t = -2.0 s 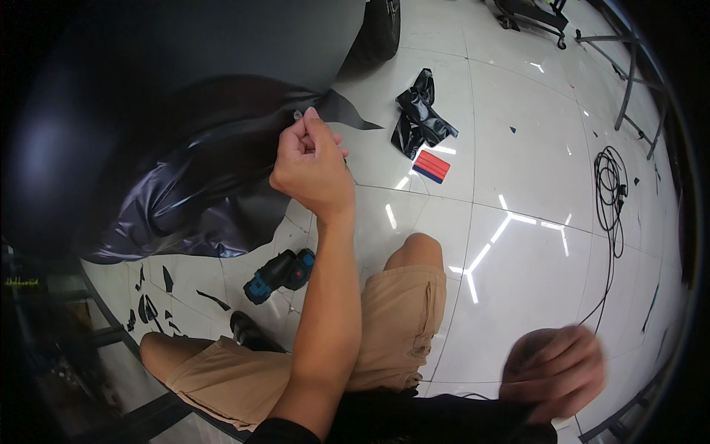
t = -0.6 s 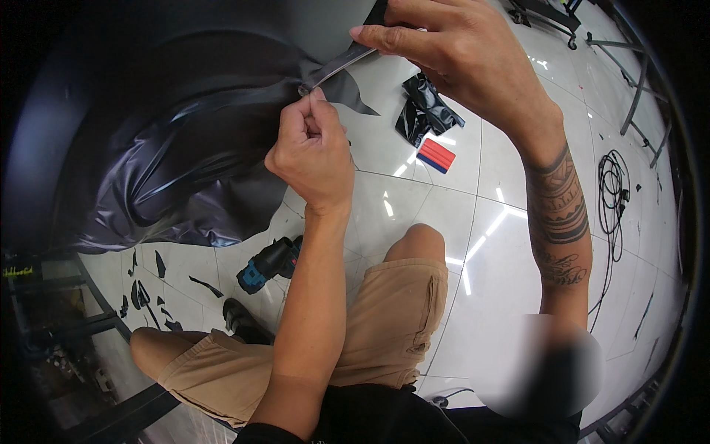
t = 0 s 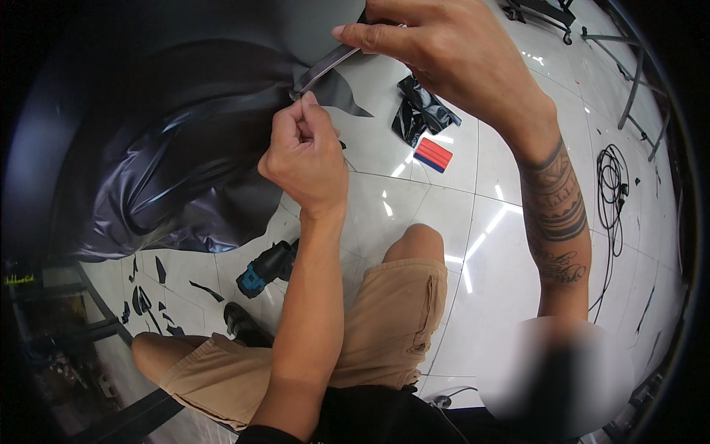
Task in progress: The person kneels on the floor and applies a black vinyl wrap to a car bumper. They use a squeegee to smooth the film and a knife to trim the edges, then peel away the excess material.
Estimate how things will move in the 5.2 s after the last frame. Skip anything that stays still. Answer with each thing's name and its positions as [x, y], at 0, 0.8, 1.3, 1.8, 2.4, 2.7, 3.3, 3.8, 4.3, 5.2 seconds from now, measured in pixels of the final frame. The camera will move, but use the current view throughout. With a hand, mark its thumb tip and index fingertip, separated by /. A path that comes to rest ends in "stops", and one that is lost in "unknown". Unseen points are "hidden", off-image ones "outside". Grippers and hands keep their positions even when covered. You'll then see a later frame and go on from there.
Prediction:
slim silver utility knife: [333, 60] [338, 73] [341, 91] [335, 109] [420, 189] [457, 260] [245, 300] [198, 314] [203, 257] [194, 269]
black vinyl wrap sheet: [183, 153] [176, 155] [175, 157] [179, 157] [215, 62] stops
left hand: [313, 96]/[316, 108] [312, 98]/[313, 107] [311, 101]/[314, 109] [302, 109]/[306, 110] [368, 217]/[361, 215] [379, 277]/[379, 274] [248, 313]/[260, 304] [196, 324]/[214, 322] [119, 262]/[74, 248] [130, 289]/[112, 260]
right hand: [370, 52]/[348, 31] [392, 71]/[369, 60] [376, 107]/[363, 89] [359, 130]/[354, 119] [430, 210]/[423, 202] [460, 278]/[452, 267] [278, 314]/[279, 312] [226, 344]/[229, 334] [234, 299]/[237, 288] [220, 303]/[222, 292]

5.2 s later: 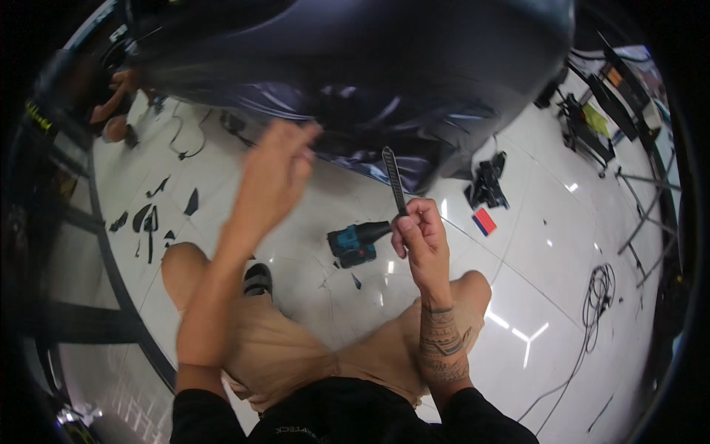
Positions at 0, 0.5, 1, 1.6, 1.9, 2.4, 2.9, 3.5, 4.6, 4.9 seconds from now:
slim silver utility knife: [395, 183] [278, 212] [193, 201] [152, 230] [137, 242] hidden hidden hidden hidden hidden
left hand: [306, 159]/[317, 125] [293, 216]/[301, 212] [195, 199]/[205, 196] [85, 239]/[93, 249] [91, 252]/[92, 250] [111, 179]/[120, 163] [159, 142]/[163, 137] [175, 134]/[180, 128] [299, 122]/[330, 73] [305, 114]/[333, 70]
right hand: [402, 216]/[403, 211] [306, 219]/[314, 219] [201, 206]/[204, 197] [97, 229]/[108, 217] [109, 278]/[118, 270] [121, 270]/[133, 250] [160, 167]/[150, 139] [137, 68]/[142, 63] [367, 129]/[353, 79] [362, 119]/[341, 76]

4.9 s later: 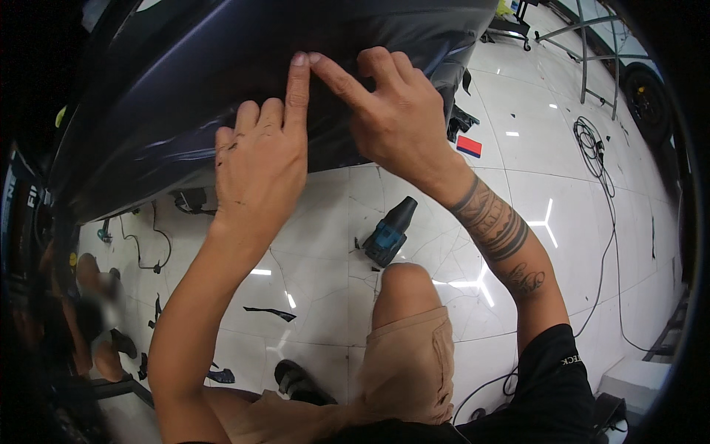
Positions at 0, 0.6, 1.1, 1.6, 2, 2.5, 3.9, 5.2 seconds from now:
slim silver utility knife: hidden hidden hidden hidden hidden hidden [189, 143] [54, 144]
black vinyl wrap sheet: [250, 83] [250, 83] [250, 83] [250, 83] [250, 83] [250, 83] [250, 83] [115, 171]
left hand: [285, 133]/[301, 59] [281, 147]/[292, 70] [250, 159]/[274, 91] [289, 141]/[324, 68] [304, 151]/[301, 75] [245, 167]/[218, 103] [101, 218]/[89, 211] [62, 220]/[63, 218]
right hand: [358, 101]/[318, 60] [323, 116]/[311, 62] [353, 118]/[339, 54] [432, 83]/[447, 29] [402, 278]/[364, 241] outside [239, 153]/[177, 179] [58, 152]/[56, 143]

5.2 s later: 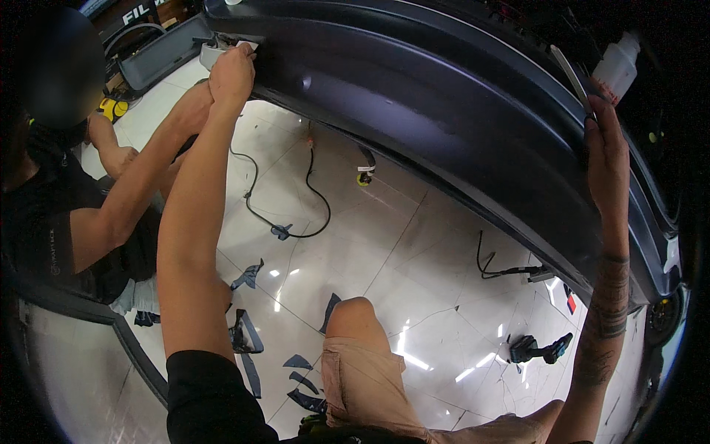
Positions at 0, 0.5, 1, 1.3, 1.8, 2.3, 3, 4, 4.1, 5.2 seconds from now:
slim silver utility knife: [574, 80] [584, 82] [633, 145] [651, 180] [650, 157] [644, 152] [646, 159] [657, 186] [579, 322] hidden
black vinyl wrap sheet: [444, 128] [514, 179] stops
left hand: [250, 55]/[249, 55] [248, 51]/[242, 34] [484, 351]/[494, 344] [478, 341]/[486, 322] [469, 351]/[475, 332] [472, 365]/[474, 351] [473, 366]/[477, 350] [495, 355]/[503, 338] [525, 343]/[525, 330] outside
right hand: [593, 121]/[588, 99] [594, 115]/[589, 89] [608, 125]/[601, 110] [650, 188]/[647, 173] [652, 198]/[648, 171] [649, 193]/[643, 165] [651, 195]/[644, 165] [647, 222]/[645, 202] [585, 321]/[591, 307] unknown

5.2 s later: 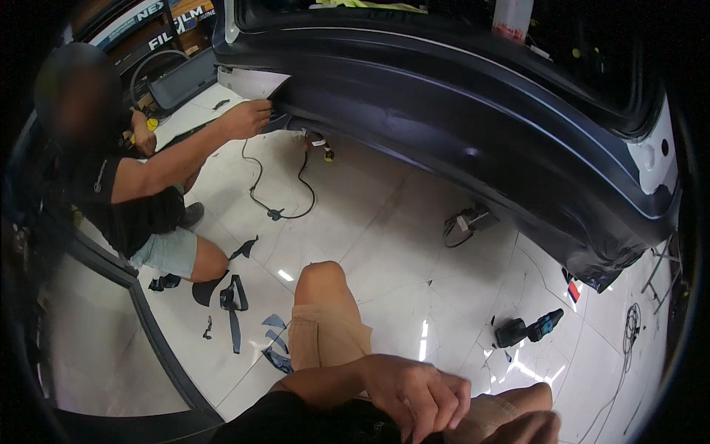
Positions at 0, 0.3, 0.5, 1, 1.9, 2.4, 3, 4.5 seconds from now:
black vinyl wrap sheet: [472, 150] [472, 150] [472, 150] [446, 154] [394, 136] [391, 130] [405, 118] [430, 129]
left hand: outside [400, 398]/[410, 395] [344, 168]/[347, 160] [292, 88]/[289, 79] [274, 94]/[265, 99] [274, 99]/[265, 103] [321, 163]/[319, 156] [308, 155]/[311, 155]
right hand: outside outside/[407, 430] [445, 409]/[442, 388] [447, 254]/[450, 243] [479, 78]/[489, 79] [477, 78]/[488, 77] [473, 82]/[485, 80] [290, 120]/[285, 115]

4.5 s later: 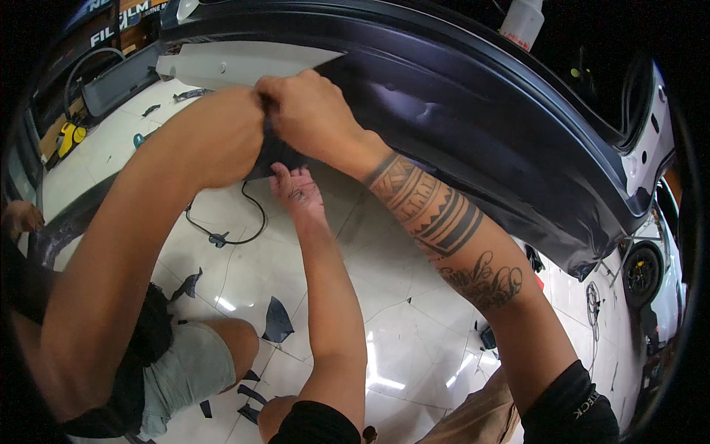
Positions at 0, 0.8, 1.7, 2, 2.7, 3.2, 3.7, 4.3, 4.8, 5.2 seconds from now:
slim silver utility knife: hidden hidden hidden hidden hidden hidden hidden hidden [581, 216] [515, 107]
black vinyl wrap sheet: [444, 133] [463, 151] [486, 155] [491, 154] [511, 178] [497, 168] [472, 165] [452, 162] [439, 157] [440, 163]
left hand: [274, 162]/[276, 162] [284, 194]/[286, 178] [353, 167]/[346, 138] [333, 181]/[334, 162] [341, 265]/[332, 256] [421, 151]/[413, 144] [346, 179]/[348, 171] [436, 76]/[422, 59] [422, 103]/[414, 94] [439, 111]/[429, 108]
right hand: [273, 105]/[265, 98] [275, 160]/[273, 152] [319, 198]/[317, 194] [308, 264]/[306, 258] [310, 355]/[316, 347] [298, 340]/[294, 299] outside outside/[550, 443] [588, 249]/[578, 228] [542, 130]/[540, 119]

